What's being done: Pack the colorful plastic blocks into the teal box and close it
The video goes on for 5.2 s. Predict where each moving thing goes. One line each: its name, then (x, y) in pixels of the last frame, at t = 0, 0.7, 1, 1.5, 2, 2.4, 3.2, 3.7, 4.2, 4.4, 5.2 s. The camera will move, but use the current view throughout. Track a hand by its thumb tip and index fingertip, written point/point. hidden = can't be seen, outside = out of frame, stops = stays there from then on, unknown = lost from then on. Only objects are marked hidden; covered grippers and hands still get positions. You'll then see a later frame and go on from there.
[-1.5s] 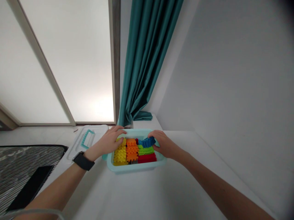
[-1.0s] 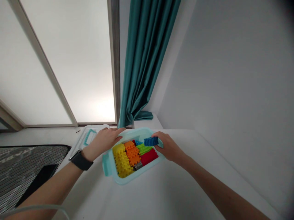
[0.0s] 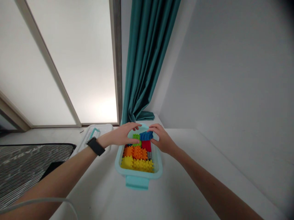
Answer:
stack of blue blocks: (147, 136) (147, 136) (147, 137) (147, 137) (146, 136) (148, 136) (147, 136) (148, 143) (147, 143) stops
left hand: (139, 142)/(141, 128) (151, 143)/(151, 137) (153, 143)/(153, 136) (135, 133)/(138, 128) (148, 143)/(148, 135) (152, 143)/(150, 137) (150, 143)/(149, 135) (149, 150)/(149, 141) (147, 146)/(148, 140) (145, 144)/(151, 141) (139, 141)/(147, 135)
right hand: (152, 138)/(147, 133) (151, 140)/(146, 133) (152, 140)/(147, 134) (152, 139)/(147, 134) (151, 139)/(144, 134) (152, 139)/(149, 133) (154, 142)/(148, 131) (159, 142)/(157, 135) (159, 142)/(156, 137) stops

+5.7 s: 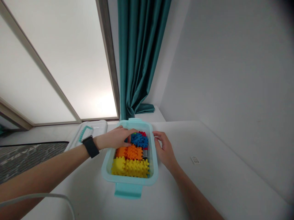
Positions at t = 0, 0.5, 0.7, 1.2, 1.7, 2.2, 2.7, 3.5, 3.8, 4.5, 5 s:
left hand: (131, 145)/(139, 135) (135, 138)/(137, 135) (137, 143)/(142, 133) (135, 137)/(140, 136) (128, 140)/(132, 136) (135, 139)/(142, 139) (143, 141)/(145, 138) (143, 139)/(144, 138) (135, 135)/(137, 136) (128, 143)/(131, 143) (131, 146)/(132, 141)
right hand: (155, 140)/(152, 134) (155, 140)/(152, 134) (156, 140)/(152, 134) (155, 140)/(152, 134) (156, 140)/(151, 134) (155, 140)/(151, 134) (155, 140)/(152, 134) (156, 140)/(152, 134) (162, 142)/(159, 137) (173, 155)/(169, 148) (197, 164)/(193, 156)

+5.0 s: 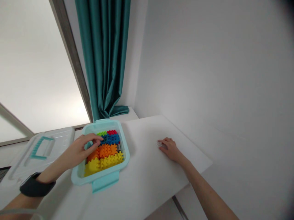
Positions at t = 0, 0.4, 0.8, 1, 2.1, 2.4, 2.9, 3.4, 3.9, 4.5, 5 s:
teal plastic box: (102, 153) (102, 153) (102, 153) (102, 153) (102, 153) (102, 153) (102, 153) (102, 153) (102, 153) (96, 154) (96, 156)
small white plastic piece: (164, 146) (162, 147) (148, 147) (138, 141) (110, 132) stops
small white plastic piece: hidden hidden hidden hidden (133, 147) (133, 147) (135, 146) (130, 125) (107, 133) stops
left hand: (100, 144)/(102, 140) (99, 144)/(101, 140) (99, 143)/(102, 141) (97, 142)/(101, 141) (93, 141)/(98, 141) (93, 141)/(98, 141) (94, 141)/(98, 140) (92, 140)/(98, 140) (87, 140)/(92, 134) (72, 145)/(74, 133) (47, 170)/(53, 163)
right hand: (160, 148)/(158, 142) (159, 148)/(158, 145) (147, 149)/(147, 146) (135, 144)/(135, 140) (113, 126)/(111, 122) (132, 141)/(132, 137) (135, 150)/(135, 147) (126, 126)/(127, 128) (111, 124)/(109, 119) (116, 129)/(115, 123) (111, 137)/(108, 132)

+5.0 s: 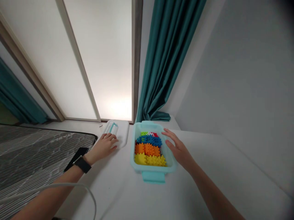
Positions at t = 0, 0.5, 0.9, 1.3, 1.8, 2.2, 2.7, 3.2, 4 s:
teal plastic box: (152, 150) (152, 150) (152, 150) (152, 150) (152, 150) (152, 150) (152, 150) (152, 150) (153, 170)
white lid with teal handle: (114, 132) (114, 132) (115, 134) (116, 133) (132, 126) (149, 141) (151, 141) (151, 144) (151, 145)
left hand: (116, 146)/(119, 143) (114, 148)/(117, 147) (112, 138)/(113, 135) (112, 131)/(111, 134) (127, 121)/(126, 124) (146, 139)/(144, 140) (135, 146)/(134, 133) (136, 150)/(133, 136) (134, 130)/(135, 125)
right hand: (166, 141)/(161, 134) (163, 146)/(158, 141) (155, 142)/(150, 137) (150, 143)/(145, 139) (156, 140)/(151, 126) (167, 148)/(162, 140) (169, 155)/(164, 144) (168, 160)/(164, 148) (172, 158)/(165, 144)

